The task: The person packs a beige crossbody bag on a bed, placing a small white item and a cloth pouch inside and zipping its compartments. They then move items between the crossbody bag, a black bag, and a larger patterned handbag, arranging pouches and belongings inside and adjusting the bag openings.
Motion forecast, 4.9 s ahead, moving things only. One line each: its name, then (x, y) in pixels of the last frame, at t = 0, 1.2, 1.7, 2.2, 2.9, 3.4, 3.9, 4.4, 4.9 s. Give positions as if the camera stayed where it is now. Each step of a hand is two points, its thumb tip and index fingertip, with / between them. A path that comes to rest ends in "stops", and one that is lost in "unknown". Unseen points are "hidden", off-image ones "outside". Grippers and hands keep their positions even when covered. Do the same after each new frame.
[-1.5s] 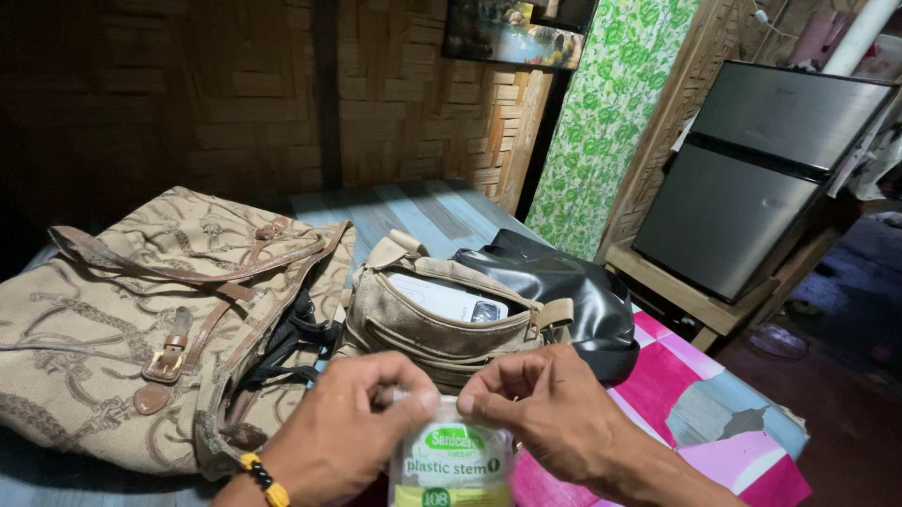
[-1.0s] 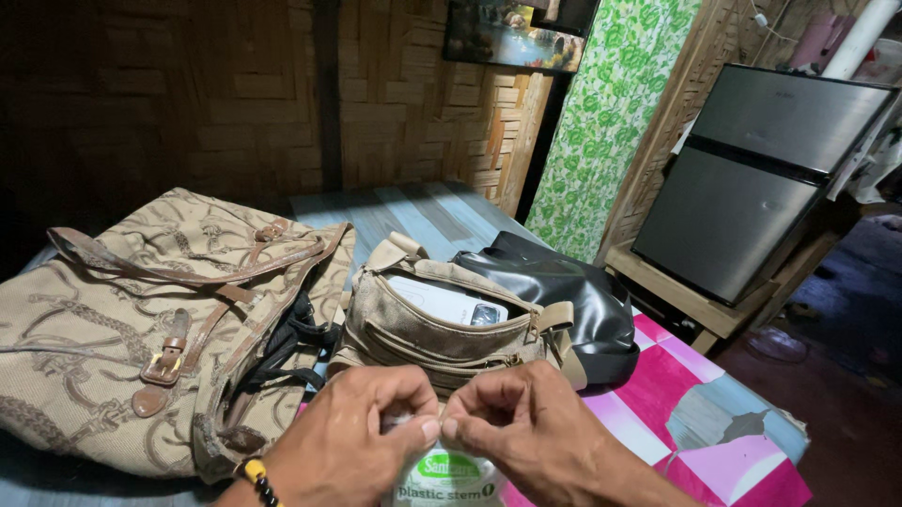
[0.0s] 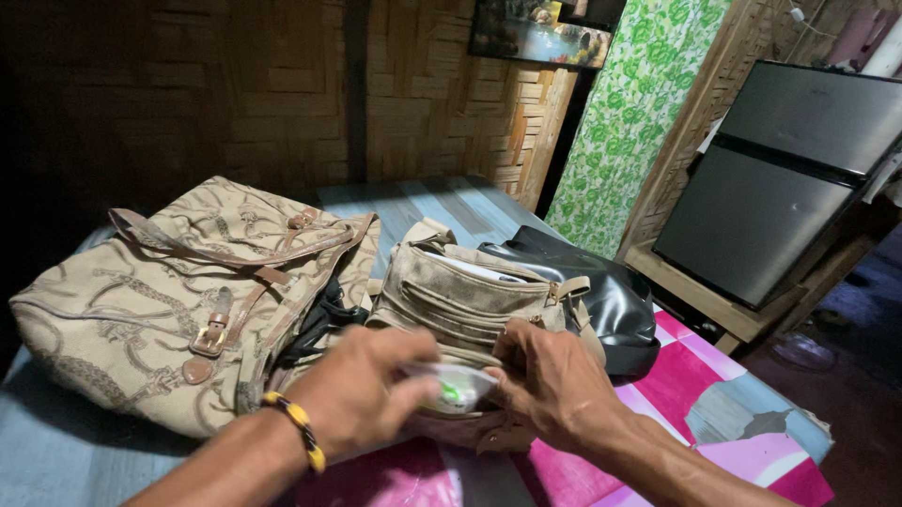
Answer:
beige crossbody bag: (462, 332) (458, 323) (461, 335) (451, 350) (477, 318) (482, 324) (462, 312) (474, 308) (458, 329)
left hand: (436, 385)/(433, 367) (414, 410)/(420, 406) (412, 422)/(436, 413) (402, 429)/(432, 420) (504, 336)/(503, 319) (471, 351)/(479, 327) (513, 335)/(498, 321) (507, 314)/(493, 324) (375, 281)/(365, 296)
right hand: (494, 374)/(509, 362) (486, 354)/(510, 350) (481, 370)/(505, 354) (510, 399)/(508, 383) (527, 324)/(542, 323) (539, 334)/(547, 334) (533, 324)/(532, 320) (536, 336)/(530, 312) (527, 344)/(530, 327)

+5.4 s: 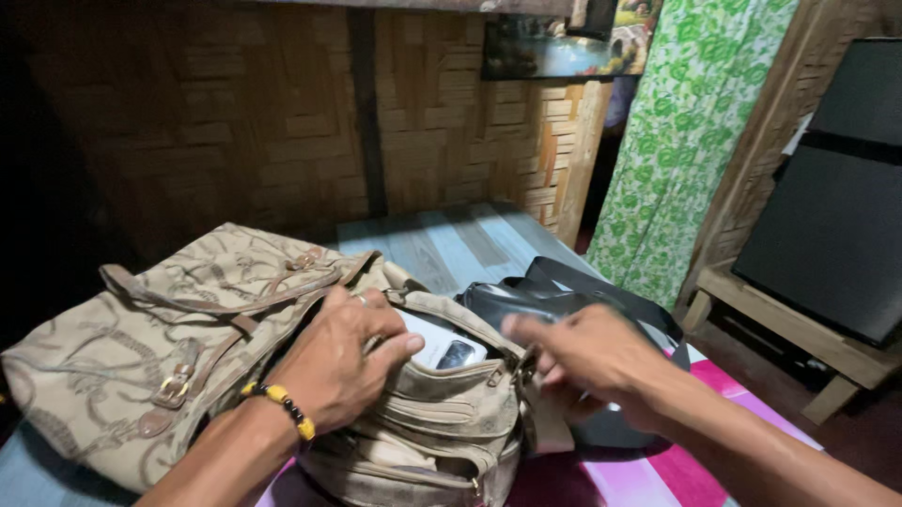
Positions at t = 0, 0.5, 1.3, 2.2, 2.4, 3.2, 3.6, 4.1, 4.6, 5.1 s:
beige crossbody bag: (430, 406) (439, 401) (428, 422) (434, 414) (432, 416) (419, 406) (412, 409) (430, 421) (412, 425) (401, 407)
left hand: (420, 342)/(399, 346) (436, 328)/(413, 326) (509, 386)/(479, 381) (479, 350)/(467, 361) (472, 355)/(452, 357) (358, 303)/(374, 298) (325, 309)/(314, 306) (481, 349)/(463, 344) (497, 337)/(480, 343) (443, 344)/(426, 327)
right hand: (522, 328)/(542, 366) (517, 372)/(521, 400) (516, 369)/(538, 402) (509, 357)/(533, 383) (516, 357)/(539, 393) (512, 367)/(540, 363) (477, 367)/(497, 365) (517, 394)/(531, 375) (512, 398)/(522, 374) (498, 388)/(504, 373)

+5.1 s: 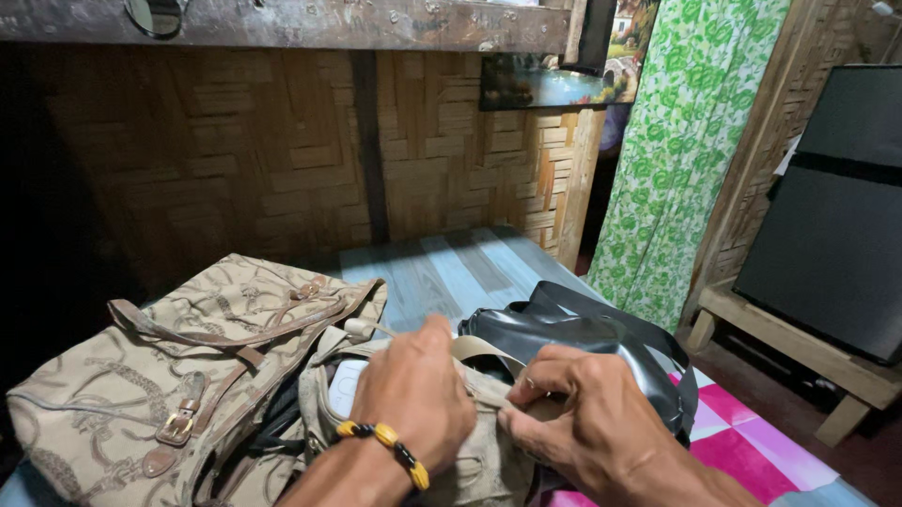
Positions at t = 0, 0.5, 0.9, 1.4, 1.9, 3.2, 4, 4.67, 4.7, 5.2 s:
beige crossbody bag: (416, 437) (445, 432) (458, 438) (464, 444) (468, 438) (423, 443) (404, 417) (400, 414) (401, 410) (377, 382)
black leather bag: (585, 359) (585, 359) (585, 359) (585, 359) (585, 359) (585, 359) (585, 359) (576, 401) (579, 400) (577, 389)
left hand: (456, 373)/(439, 356) (484, 394)/(474, 366) (492, 431)/(486, 424) (509, 437)/(500, 426) (470, 376)/(450, 388) (417, 348)/(397, 355) (411, 285)/(397, 290) (384, 356)/(365, 355) (385, 359)/(367, 355) (472, 446)/(461, 432)
right hand: (511, 416)/(516, 401) (538, 419)/(554, 418) (441, 373)/(482, 355) (457, 367)/(477, 349) (446, 332)/(456, 326) (482, 414)/(504, 405) (428, 330)/(452, 322) (485, 359)/(510, 370) (477, 359)/(506, 370) (496, 302)/(500, 305)

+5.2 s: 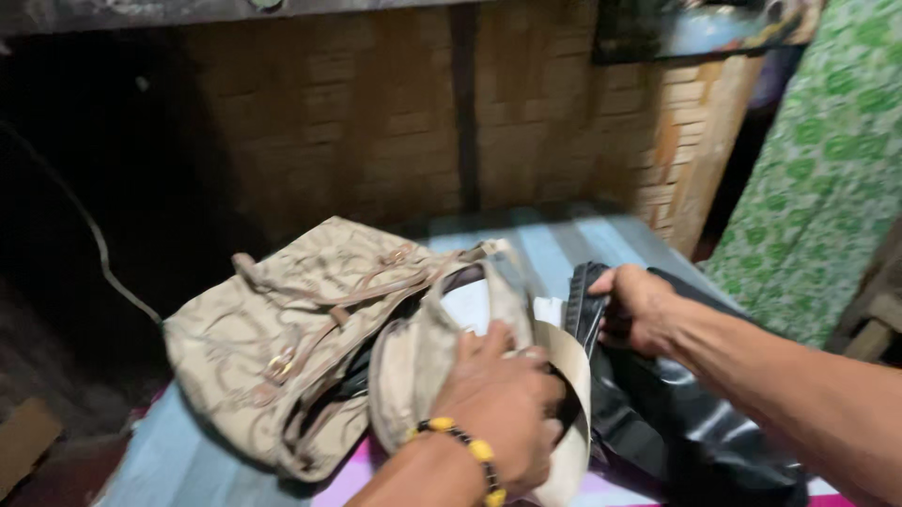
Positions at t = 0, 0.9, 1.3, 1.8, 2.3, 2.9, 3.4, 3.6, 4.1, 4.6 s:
beige crossbody bag: (458, 359) (517, 382) stops
black leather bag: (684, 401) (651, 378) (646, 384) (658, 410) (652, 399) (726, 397) (735, 408) (750, 408) (759, 418) (747, 406)
left hand: (550, 443)/(541, 425) (572, 287)/(539, 264) (630, 265)/(596, 252) (617, 305)/(620, 337) (590, 319)/(592, 341) (670, 302)/(668, 314) (725, 307)/(684, 328) (730, 317)/(717, 328) (667, 386)/(640, 383) (719, 374)/(688, 371)
right hand: (594, 289)/(598, 293) (651, 229)/(643, 252) (658, 247)/(665, 191) (663, 337)/(663, 313) (665, 358)/(685, 356) (770, 351)/(823, 359) (770, 342)/(819, 355) (790, 337)/(808, 352) (768, 312)/(822, 345) (779, 323)/(808, 338)

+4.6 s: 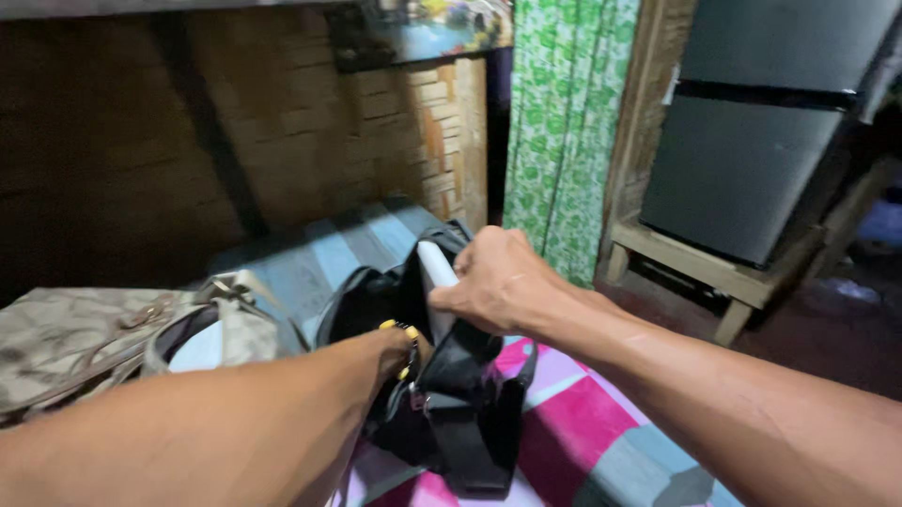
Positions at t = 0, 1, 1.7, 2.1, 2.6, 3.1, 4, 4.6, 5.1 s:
black leather bag: (437, 373) (338, 427) outside stops
green patterned zip wallet: hidden (232, 338) (223, 317) (262, 362) (269, 319) (271, 319) (270, 331) (282, 283) (326, 293)
left hand: (458, 342)/(440, 347) (201, 319)/(202, 337) (127, 308)/(183, 333) (185, 296)/(187, 323) (212, 403)/(242, 388) (194, 370)/(239, 375) (246, 355)/(211, 392) (260, 318)/(232, 284) (286, 237)/(266, 276)
right hand: (445, 295)/(474, 299) (332, 340)/(355, 340) (244, 254)/(268, 246) (268, 292)/(273, 272) (319, 250)/(309, 246) (334, 263)/(334, 250) (312, 290)/(320, 273) (330, 217)/(320, 245) (270, 217)/(274, 260)

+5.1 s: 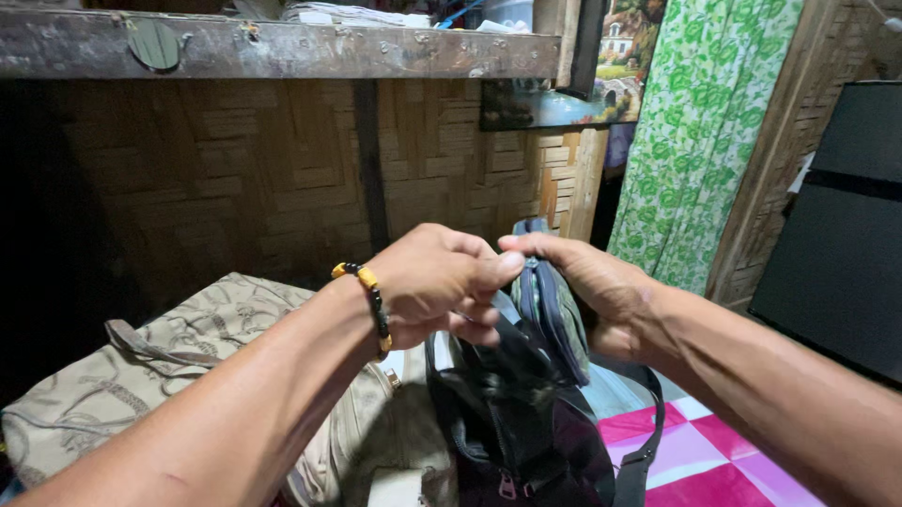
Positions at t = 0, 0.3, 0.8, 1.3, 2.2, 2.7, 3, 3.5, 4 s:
black leather bag: (521, 430) (521, 430) (521, 430) (518, 417) (584, 400) (578, 401) (573, 399) (578, 396) (590, 402)
green patterned zip wallet: (547, 307) (546, 307) (536, 294) (357, 166) (524, 294) (559, 367) hidden hidden hidden
left hand: (525, 256)/(504, 285) (515, 261)/(494, 273) (521, 247)/(507, 290) (358, 156)/(373, 166) (536, 294)/(509, 300) (568, 338)/(532, 336) (574, 364)/(528, 340) (577, 329)/(557, 333) (541, 323)/(524, 306)
right hand: (507, 239)/(503, 274) (509, 247)/(518, 273) (493, 222)/(485, 265) (477, 371)/(515, 312) (613, 335)/(627, 295) (594, 332)/(606, 299) (590, 338)/(598, 301) (597, 325)/(604, 293) (644, 333)/(646, 303)

